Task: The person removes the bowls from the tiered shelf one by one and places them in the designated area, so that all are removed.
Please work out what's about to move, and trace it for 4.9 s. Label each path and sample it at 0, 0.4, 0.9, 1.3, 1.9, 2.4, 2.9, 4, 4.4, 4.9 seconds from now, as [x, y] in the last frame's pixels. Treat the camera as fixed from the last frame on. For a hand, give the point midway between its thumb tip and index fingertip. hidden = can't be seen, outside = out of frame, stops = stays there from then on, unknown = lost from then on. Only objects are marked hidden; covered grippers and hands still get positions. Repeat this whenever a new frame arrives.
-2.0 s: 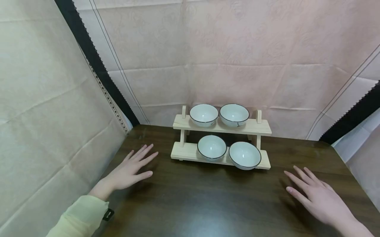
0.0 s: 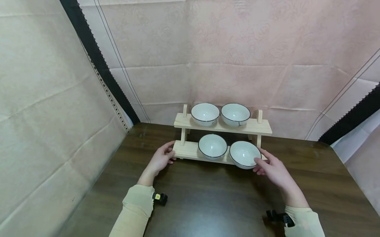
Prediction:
white bowl with dark rim: [245, 155] [245, 155] [245, 155] [245, 157] [236, 171] [212, 184] [189, 180] [179, 177] stops
right hand: [255, 153] [255, 153] [256, 153] [256, 154] [246, 164] [218, 173] [197, 171] [189, 170] stops

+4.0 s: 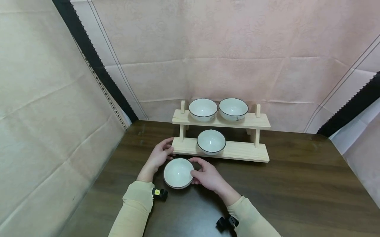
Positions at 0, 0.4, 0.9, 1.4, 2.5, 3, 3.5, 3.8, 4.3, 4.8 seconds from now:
right hand: [188, 166] [187, 167] [187, 167] [186, 167] [187, 166] [193, 162] [200, 163] [212, 155] [227, 134] [221, 140]

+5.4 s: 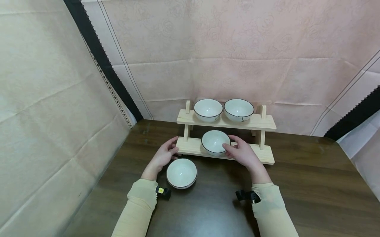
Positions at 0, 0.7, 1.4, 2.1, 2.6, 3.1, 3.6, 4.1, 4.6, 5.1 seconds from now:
white bowl with dark rim: [216, 142] [216, 142] [216, 143] [216, 142] [217, 142] [216, 143] [216, 143] [217, 143] [220, 147] [219, 152]

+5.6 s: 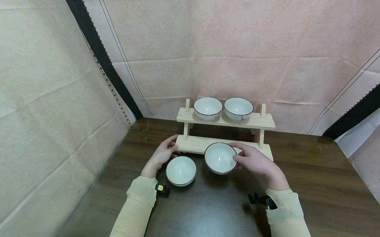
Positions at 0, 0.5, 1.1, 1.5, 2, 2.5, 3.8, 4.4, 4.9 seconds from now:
white bowl with dark rim: [221, 159] [218, 168] [216, 178] [216, 180] [215, 180] [214, 179] stops
right hand: [229, 151] [224, 158] [219, 167] [217, 168] [216, 167] stops

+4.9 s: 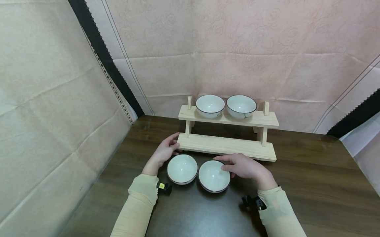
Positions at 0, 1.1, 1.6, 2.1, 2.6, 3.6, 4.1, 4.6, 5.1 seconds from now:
left hand: [178, 138] [178, 138] [178, 138] [178, 139] [172, 133] [175, 114] [179, 109] stops
right hand: [216, 164] [217, 163] [219, 161] [220, 160] [226, 142] [265, 108] [256, 104] [250, 105] [251, 106]

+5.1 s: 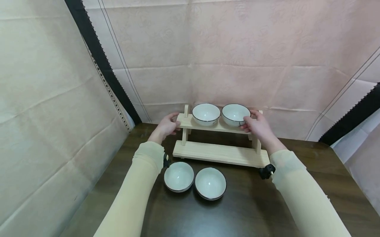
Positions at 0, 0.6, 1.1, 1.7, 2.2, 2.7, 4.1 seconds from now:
white bowl with dark rim: [236, 115] [237, 115] [236, 115] [237, 115] [236, 115] [237, 114] [235, 131]
right hand: [245, 113] [246, 114] [246, 114] [244, 114] [244, 114] [245, 114] [244, 134]

